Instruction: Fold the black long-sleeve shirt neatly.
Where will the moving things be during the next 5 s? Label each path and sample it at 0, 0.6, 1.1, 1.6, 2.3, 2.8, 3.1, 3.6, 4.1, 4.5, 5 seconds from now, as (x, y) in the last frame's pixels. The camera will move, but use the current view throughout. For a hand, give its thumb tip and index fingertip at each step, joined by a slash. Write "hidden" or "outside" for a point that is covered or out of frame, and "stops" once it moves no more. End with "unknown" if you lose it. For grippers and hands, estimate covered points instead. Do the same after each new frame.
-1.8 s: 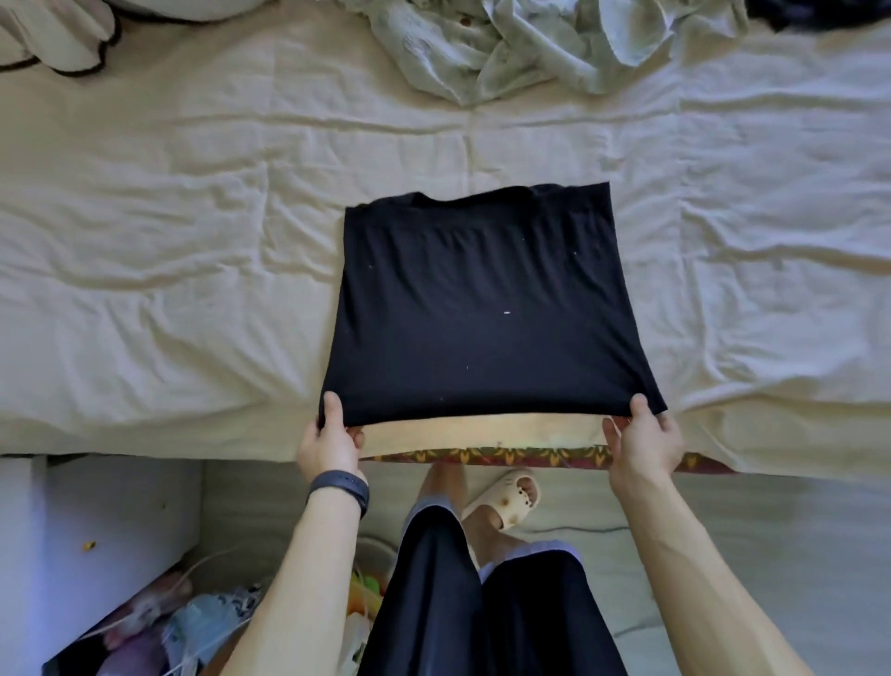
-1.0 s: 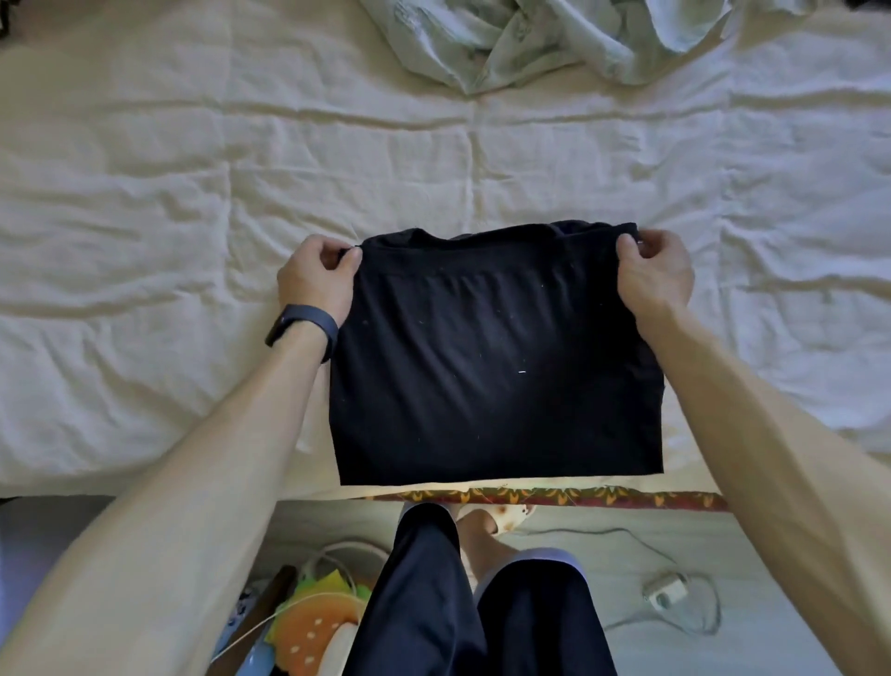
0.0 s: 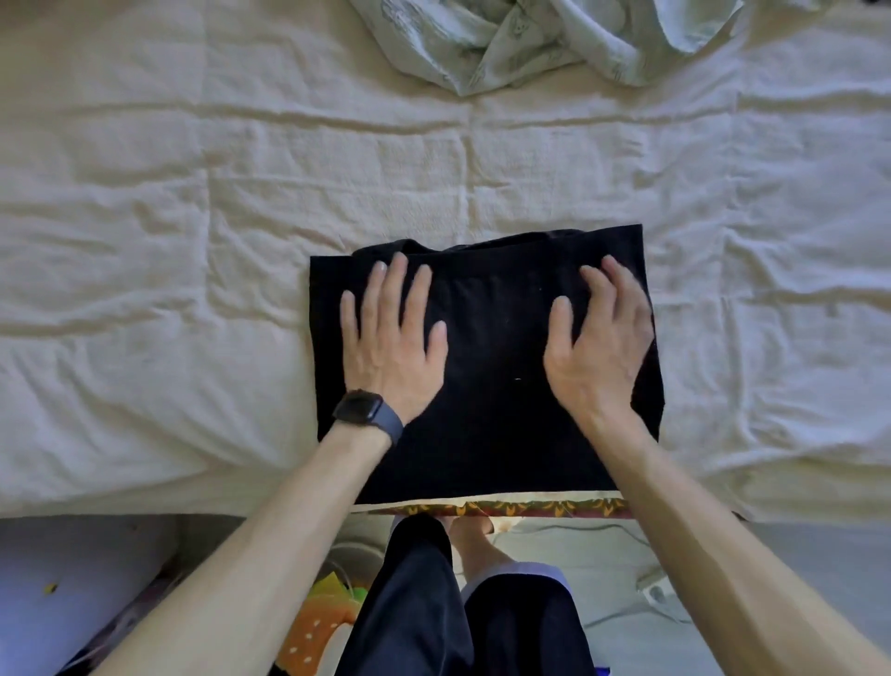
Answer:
black long-sleeve shirt: (486, 368) (486, 368) (486, 368) (497, 368) (519, 382) (484, 364) (460, 357) (406, 397) (402, 378) (396, 372) (396, 372)
left hand: (431, 320)/(410, 267) (394, 300)/(375, 248) (506, 401)/(477, 351) (633, 469)/(649, 450) (659, 462)/(640, 455) (605, 451)/(593, 463) (562, 479)/(548, 489) (354, 507)/(349, 512) (333, 497)/(335, 503) (307, 469)/(285, 456) (373, 343)/(387, 297)
right hand: (569, 299)/(593, 269) (562, 319)/(592, 267) (699, 389)/(716, 341) (718, 413)/(716, 362) (715, 414)/(715, 364) (610, 304)/(607, 308) (606, 289)/(609, 281) (389, 304)/(399, 275) (330, 308)/(347, 274) (402, 354)/(404, 343) (445, 465)/(459, 413)

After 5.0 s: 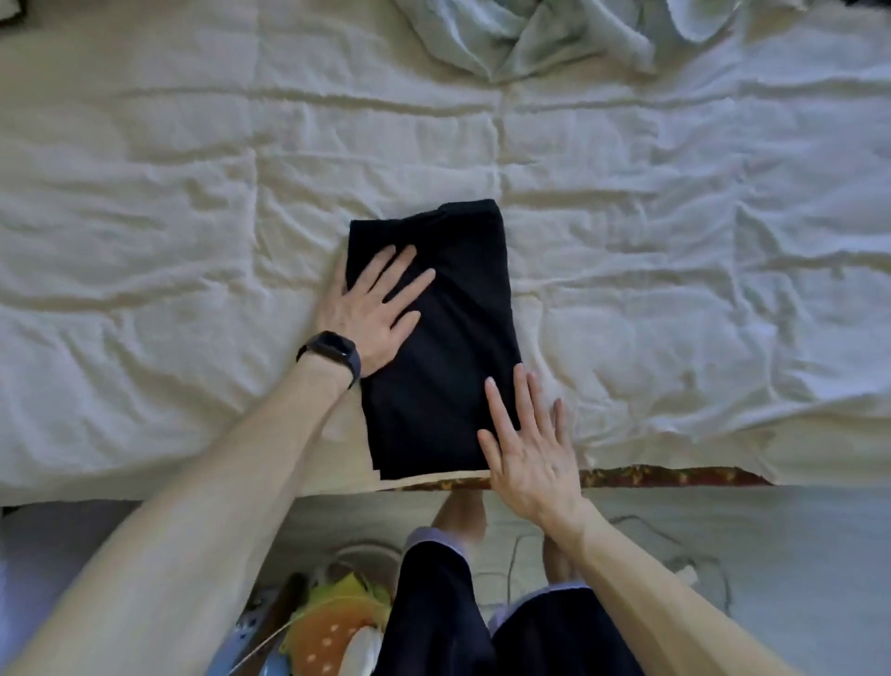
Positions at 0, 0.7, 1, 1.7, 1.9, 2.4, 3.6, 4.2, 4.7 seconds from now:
black long-sleeve shirt: (436, 342) (437, 338) (510, 348) (600, 325) (596, 322) (586, 337) outside hidden hidden
left hand: (415, 310)/(429, 265) (479, 232)/(454, 208) (469, 236)/(459, 232) (508, 224)/(511, 207) (532, 235)/(494, 234) (502, 329)/(471, 322) outside unknown
right hand: (486, 428)/(497, 378) (490, 436)/(501, 433) (601, 414)/(611, 408) (731, 347)/(749, 334) (710, 353)/(724, 356) (653, 426)/(657, 428) outside unknown

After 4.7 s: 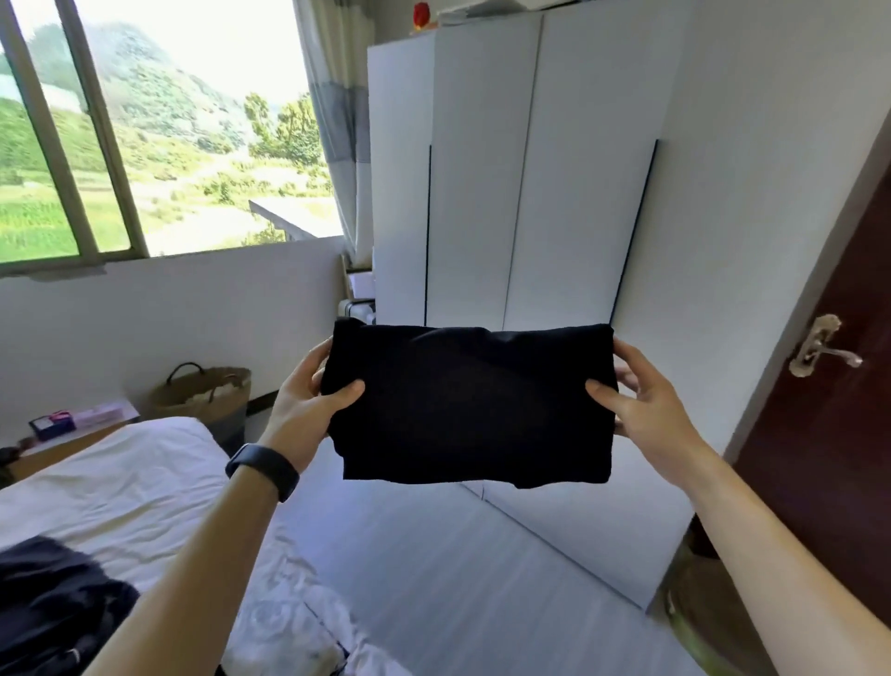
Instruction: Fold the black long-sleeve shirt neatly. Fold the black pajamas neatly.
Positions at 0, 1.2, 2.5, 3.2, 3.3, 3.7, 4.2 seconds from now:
black long-sleeve shirt: (473, 404) (369, 427) (216, 554) stops
left hand: (359, 388)/(347, 341) (344, 476)/(317, 476) (216, 592)/(211, 628) (225, 545)/(193, 565) (227, 555)/(197, 578) (248, 557)/(217, 591) (264, 523)/(225, 531)
right hand: (586, 381)/(594, 334) (376, 377)/(364, 369) (188, 522)/(183, 526) (205, 535)/(178, 543) (207, 547)/(180, 556) (205, 521)/(183, 520) (275, 468)/(256, 474)

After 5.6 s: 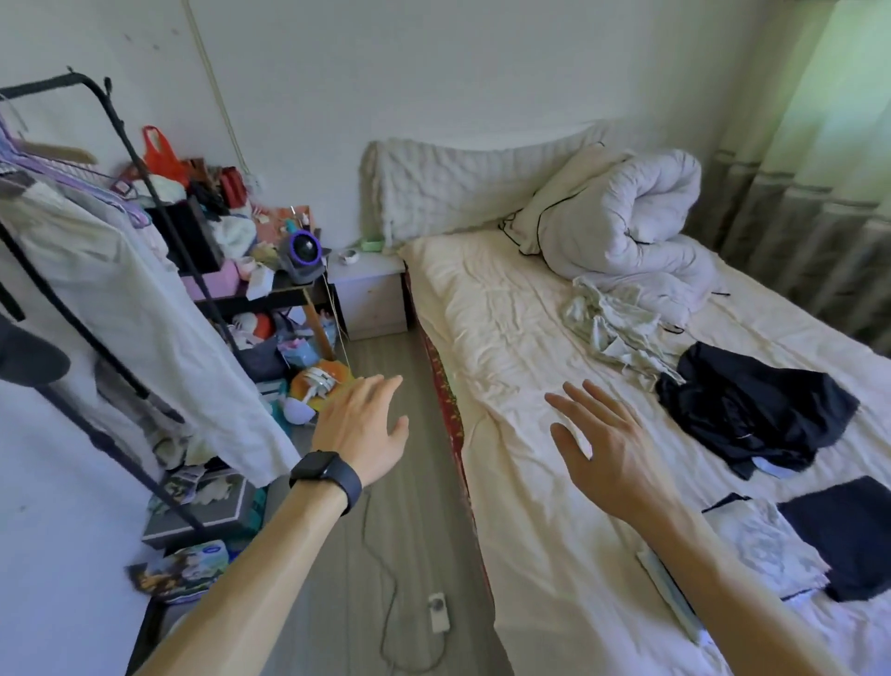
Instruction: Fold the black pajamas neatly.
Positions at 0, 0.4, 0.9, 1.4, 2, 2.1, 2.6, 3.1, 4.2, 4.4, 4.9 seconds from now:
black pajama top with paw prints: (731, 425) (731, 425) (731, 425) (731, 425) (731, 425) (725, 426) (678, 418) (614, 361) (628, 240) (609, 224) (588, 241)
left hand: (405, 415)/(396, 375) (486, 334)/(492, 306) (573, 288)/(585, 275) (575, 346)/(588, 341) (559, 382)/(574, 374) (559, 381)/(574, 373) (560, 385)/(575, 378) (547, 358)/(564, 360) (638, 55)/(639, 51) (611, 47)/(611, 44) (573, 156)/(592, 147)
right hand: (557, 427)/(551, 399) (570, 359)/(573, 340) (633, 322)/(644, 314) (611, 372)/(623, 377) (651, 401)/(678, 400) (655, 401)/(677, 405) (597, 412)/(596, 417) (558, 354)/(549, 350) (637, 241)/(686, 229) (647, 229)/(651, 213) (631, 146)/(619, 139)

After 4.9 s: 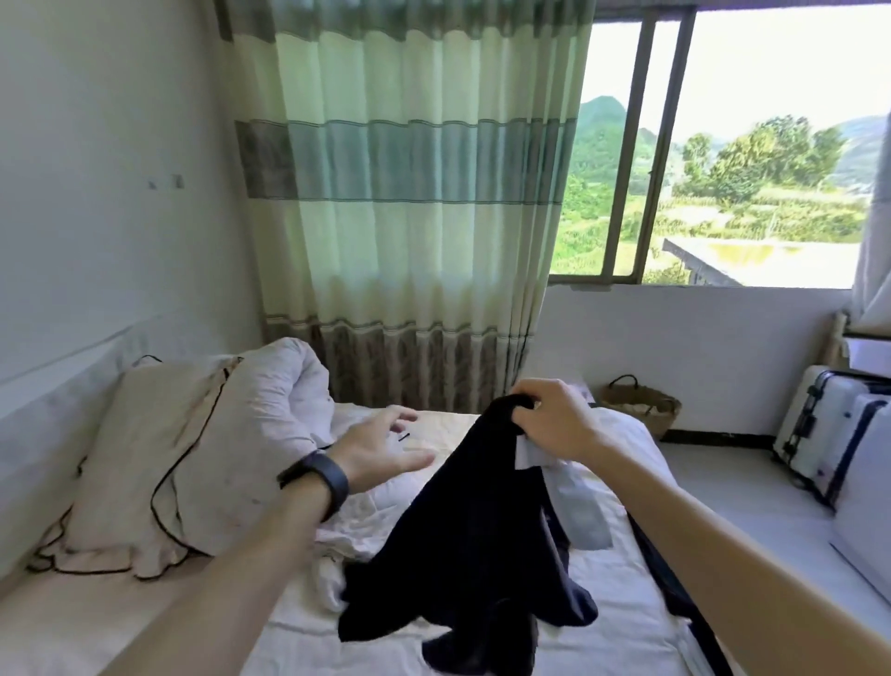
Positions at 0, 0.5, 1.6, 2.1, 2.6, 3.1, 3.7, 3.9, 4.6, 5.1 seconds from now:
black pajama top with paw prints: (473, 544) (506, 533) outside outside outside (453, 653) outside outside outside outside
left hand: (431, 462)/(414, 425) (505, 370)/(511, 366) (445, 576)/(455, 556) (390, 573)/(400, 543) (417, 533)/(394, 492) (389, 481)/(409, 477) (406, 634)/(391, 645) outside outside (400, 634)/(381, 620)
right hand: (519, 410)/(508, 411) (541, 494)/(560, 454) (498, 651)/(504, 556) (424, 619)/(414, 568) (397, 498)/(385, 497) (478, 525)/(496, 526) (548, 570)/(551, 584) (565, 580)/(567, 585) (572, 665)/(552, 664) (555, 581)/(539, 560)

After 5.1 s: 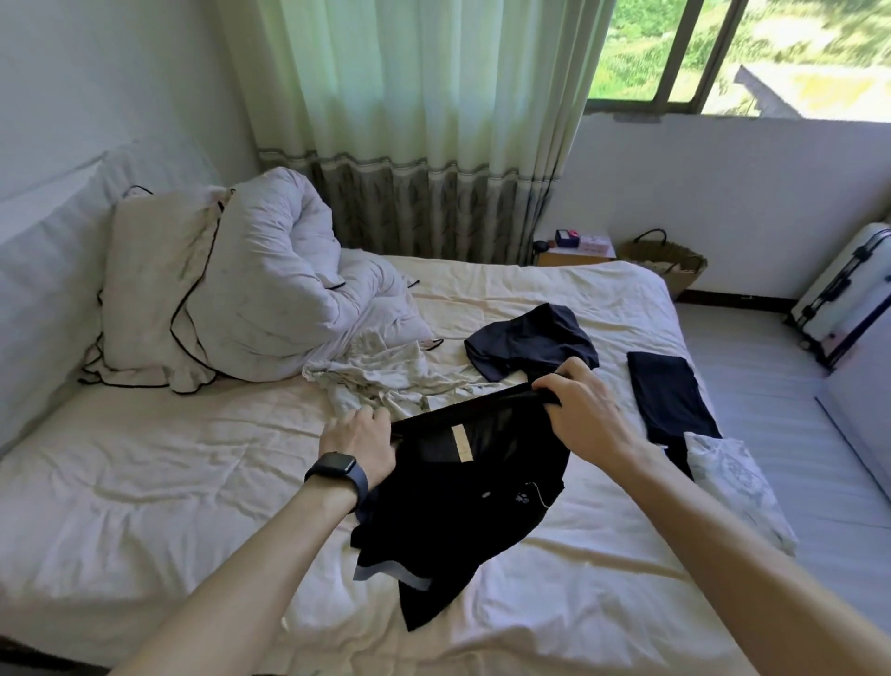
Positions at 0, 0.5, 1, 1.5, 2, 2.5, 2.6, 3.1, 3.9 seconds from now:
black pajama top with paw prints: (459, 495) (449, 482) (437, 446) (404, 479) (378, 492) (419, 504) (428, 508) outside (430, 481)
left hand: (398, 436)/(381, 426) (348, 419)/(350, 431) (360, 308)/(374, 326) (299, 328)/(281, 341) (272, 403)/(260, 406) (217, 323)/(224, 323) (205, 308)/(210, 312) (121, 533)/(132, 512) (359, 369)/(353, 374)
right hand: (547, 401)/(534, 383) (553, 355)/(570, 385) (555, 332)/(534, 366) (515, 368)/(512, 367) (511, 415)/(557, 441) (616, 407)/(649, 448) (640, 387)/(676, 432) (687, 608)/(712, 629) (524, 395)/(530, 404)

